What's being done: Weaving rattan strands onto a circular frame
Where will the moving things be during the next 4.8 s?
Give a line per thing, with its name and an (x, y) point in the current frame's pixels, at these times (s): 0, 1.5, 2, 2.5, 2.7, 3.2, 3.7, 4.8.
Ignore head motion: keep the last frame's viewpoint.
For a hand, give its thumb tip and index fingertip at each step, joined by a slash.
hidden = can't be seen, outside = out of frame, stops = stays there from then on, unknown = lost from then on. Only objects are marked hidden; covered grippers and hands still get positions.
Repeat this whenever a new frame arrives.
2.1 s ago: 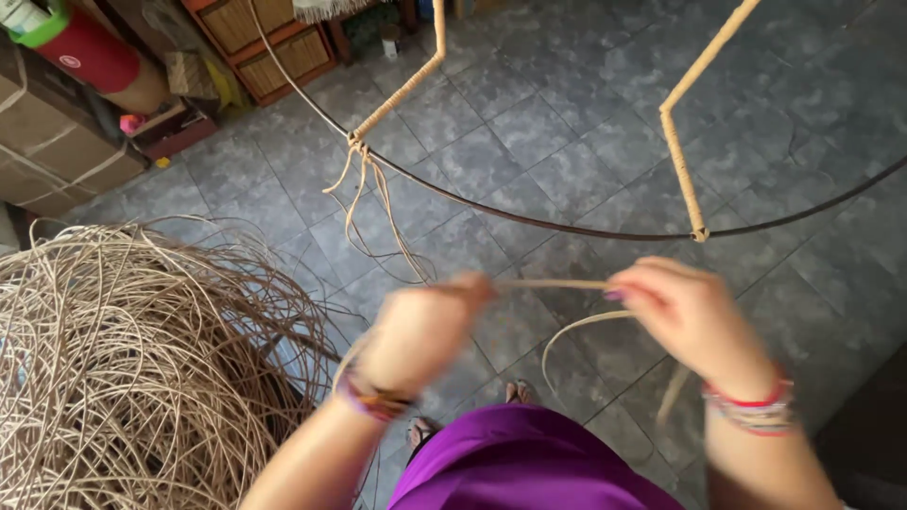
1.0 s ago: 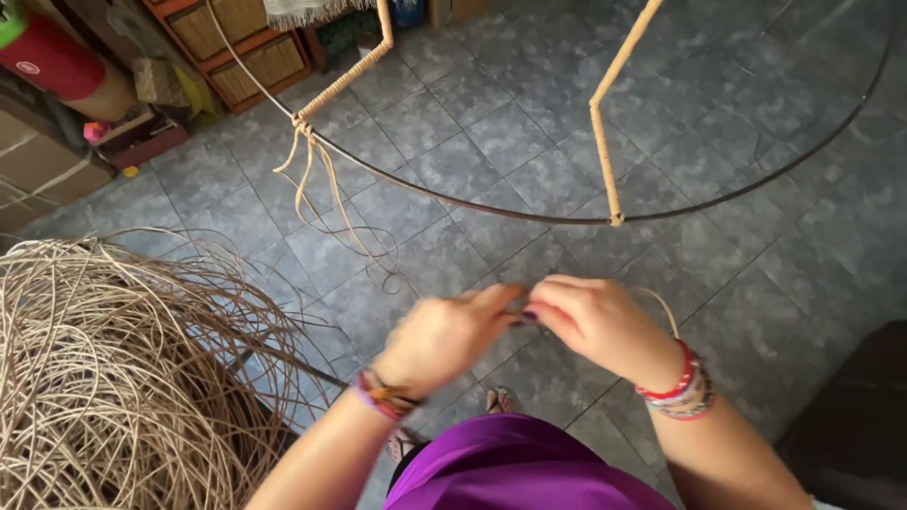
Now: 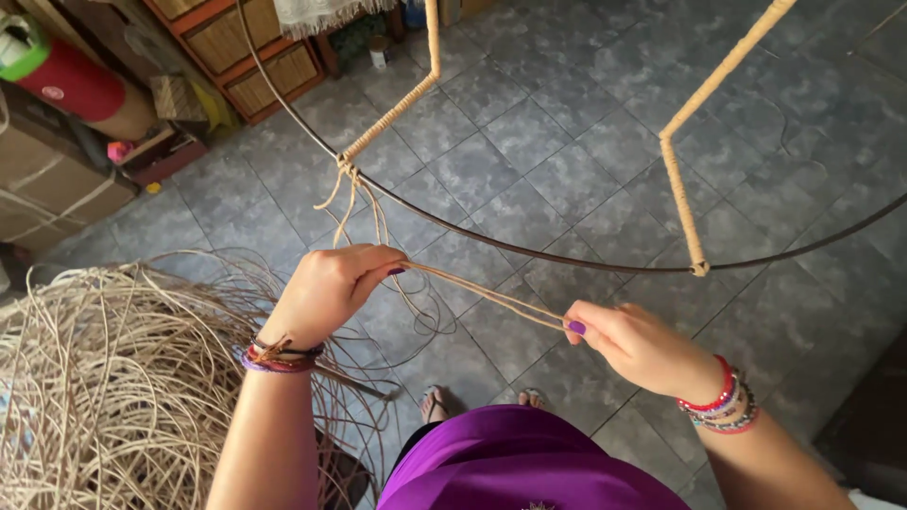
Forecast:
circular metal frame with wrapped spokes: (553, 258) (507, 216) (629, 241) stops
rattan strand: (482, 293) (436, 188) (454, 280) (447, 275) (446, 281) (495, 235) (542, 223) (556, 239)
left hand: (396, 264)/(405, 260) (499, 253)/(491, 212) (552, 330)/(549, 325) (550, 269)/(542, 266) (548, 330)/(557, 316) (546, 347)/(547, 342) (586, 304)/(591, 305) (608, 304)/(597, 304)
right hand: (587, 329)/(563, 332) (533, 225)/(527, 217) (556, 317)/(546, 294) (585, 314)/(577, 304) (577, 308)/(573, 312) (575, 300)/(571, 299) (602, 278)/(593, 278) (606, 264)/(605, 256)

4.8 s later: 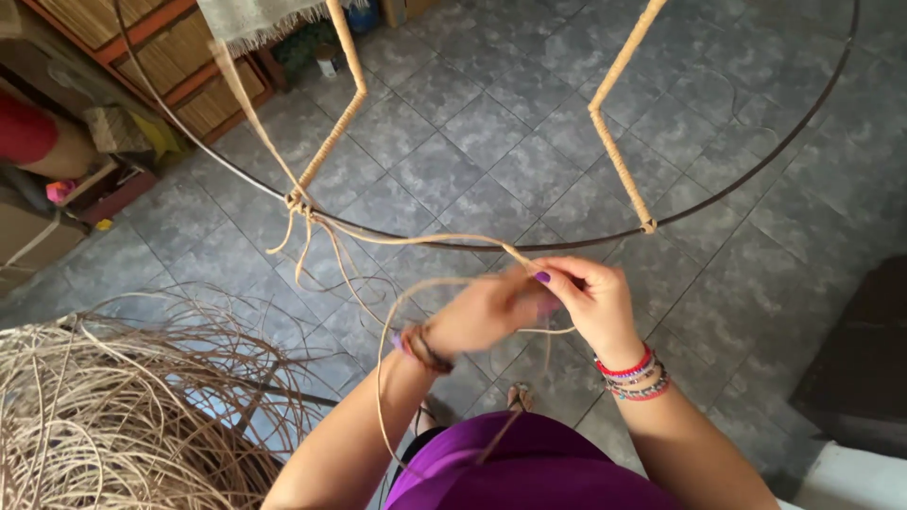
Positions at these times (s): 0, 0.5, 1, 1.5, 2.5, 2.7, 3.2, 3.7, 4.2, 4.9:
circular metal frame with wrapped spokes: (517, 248) (517, 248) (517, 248) (517, 248) (517, 248) (517, 248) (434, 291) (439, 263) (394, 242) (394, 231)
rattan strand: (489, 248) (493, 257) (470, 282) (414, 221) (406, 204) (402, 324) (376, 308) (313, 296) (387, 326) (411, 284)
left hand: (545, 308)/(537, 309) (517, 310)/(505, 318) (442, 330)/(439, 334) (430, 232)/(448, 286) (431, 222)/(455, 261) (441, 331)/(469, 357) (413, 322)/(429, 363) (363, 292)/(390, 311) (409, 301)/(427, 296) (392, 304)/(395, 267)
right hand: (539, 268)/(537, 261) (532, 270)/(529, 263) (524, 288)/(523, 283) (519, 317)/(512, 314) (518, 326)/(506, 334) (495, 345)/(492, 339) (489, 295)/(491, 293) (513, 270)/(514, 267) (430, 256)/(428, 247) (417, 242)/(428, 237)

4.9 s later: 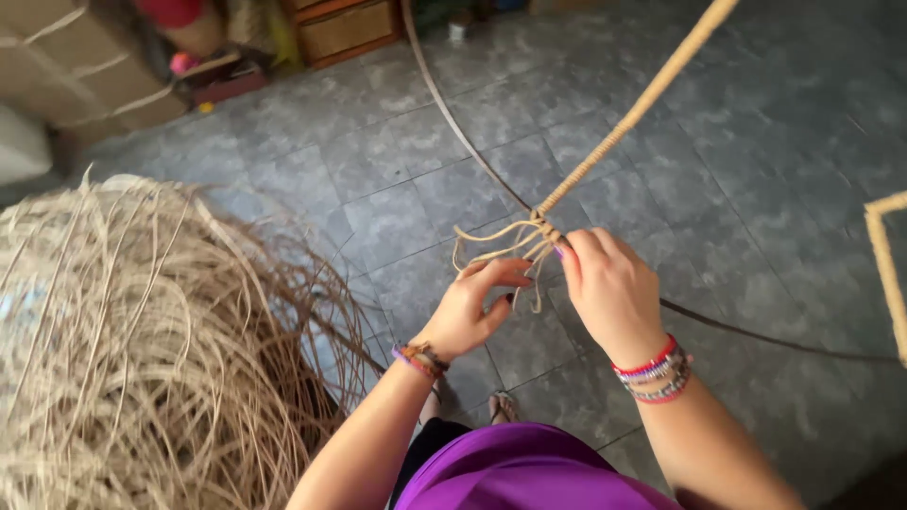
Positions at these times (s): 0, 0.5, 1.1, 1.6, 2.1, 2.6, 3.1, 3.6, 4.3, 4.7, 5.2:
circular metal frame with wrapped spokes: (560, 237) (610, 199) stops
rattan strand: hidden hidden hidden (143, 437) (200, 396) (212, 419) (226, 401) (259, 394) (313, 434) (334, 347) (411, 414)
left hand: (507, 300)/(529, 267) (348, 426)/(351, 399) (151, 484)/(145, 459) (117, 490)/(176, 428) (299, 429)/(317, 431) (132, 423)/(136, 427) (326, 452)/(331, 430) (352, 412)/(357, 410) (202, 441)/(231, 455) (339, 444)/(336, 407) (200, 410)/(237, 411)
right hand: (560, 251)/(572, 250) (442, 399)/(411, 376) (208, 445)/(164, 419) outside (259, 435)/(227, 393) (313, 397)/(282, 399) (281, 392)/(290, 410) (319, 401)/(327, 416) (370, 378)/(364, 395) (336, 366)/(332, 388) (452, 381)/(437, 400)

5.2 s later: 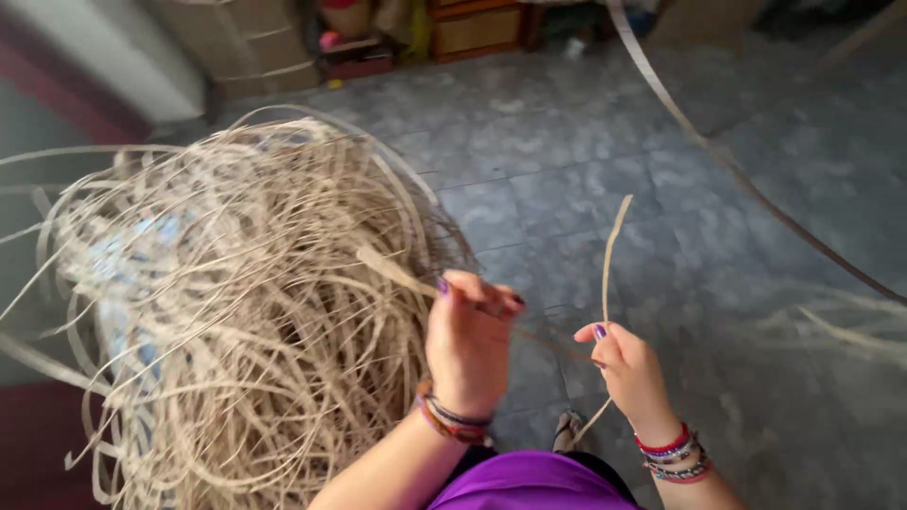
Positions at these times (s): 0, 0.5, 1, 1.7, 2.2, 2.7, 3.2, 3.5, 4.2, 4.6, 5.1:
circular metal frame with wrapped spokes: (737, 177) (737, 177) (737, 177) (737, 177) (700, 279) (831, 273) outside stops
rattan strand: (595, 347) (740, 404) (881, 495) outside outside outside outside outside outside (890, 413) outside
left hand: (444, 288)/(471, 297) (744, 346)/(777, 337) outside outside outside outside (822, 392)/(847, 354) (846, 402)/(851, 402) (849, 400)/(873, 371) (800, 358)/(799, 354) (899, 443)/(901, 444)
right hand: (607, 339)/(587, 355) (741, 446)/(695, 435) outside/(844, 499) outside outside outside outside outside outside outside outside

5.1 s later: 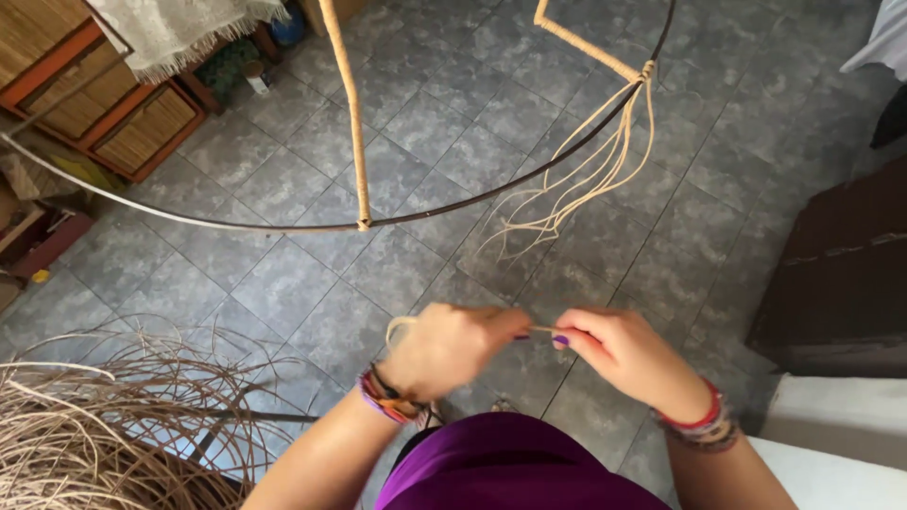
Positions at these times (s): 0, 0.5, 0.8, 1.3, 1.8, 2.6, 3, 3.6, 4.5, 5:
circular metal frame with wrapped spokes: (390, 221) (390, 221) (390, 221) (499, 226) (474, 244) (526, 218) stops
rattan strand: (540, 330) (557, 316) (605, 291) (589, 141) (497, 200) (501, 218) (457, 176) (509, 229) (529, 255) (525, 263)
left hand: (517, 337)/(526, 331) (506, 306)/(525, 303) (569, 294)/(579, 290) (568, 226)/(550, 182) (556, 246)/(530, 191) (580, 222)/(575, 216) (527, 211)/(517, 196) (557, 282)/(540, 276) (491, 306)/(481, 320) (528, 306)/(524, 311)
right hand: (562, 337)/(559, 346) (597, 335)/(587, 346) (653, 302)/(637, 300) (618, 140)/(611, 133) (551, 191)/(550, 190) (595, 238)/(591, 236) (580, 239)/(570, 244) (548, 238)/(539, 247) (541, 219)/(533, 228) (532, 219)/(522, 225)

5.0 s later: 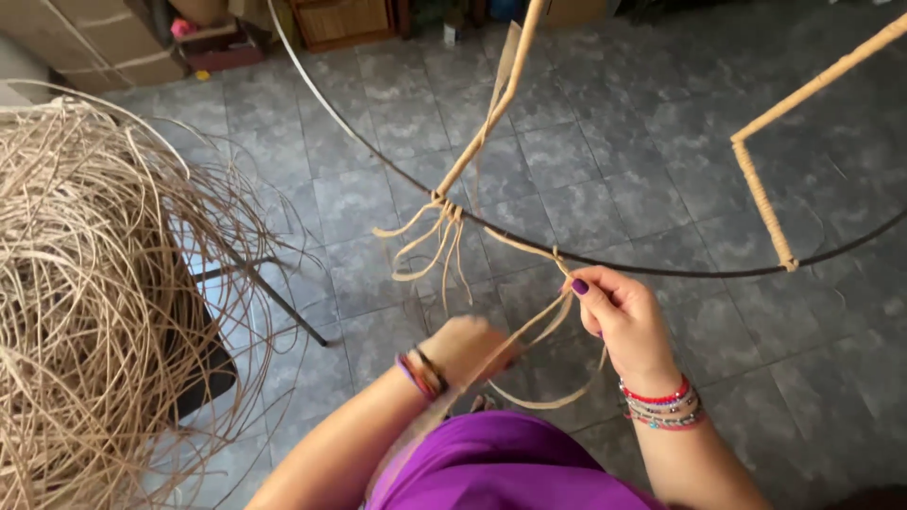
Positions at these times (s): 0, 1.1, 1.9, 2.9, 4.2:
circular metal frame with wrapped spokes: (567, 256) (567, 256) (567, 256) (567, 256) (494, 251)
rattan strand: (546, 312) (518, 300) (436, 145) (430, 303) (323, 267)
left hand: (521, 349)/(515, 352) (514, 307)/(536, 264) (473, 146)/(474, 202) (462, 312)/(473, 348) (384, 247)/(396, 265)
right hand: (579, 277)/(566, 277) (554, 280)/(540, 282) (542, 312)/(528, 289) (514, 324)/(510, 300) (523, 266)/(531, 272)

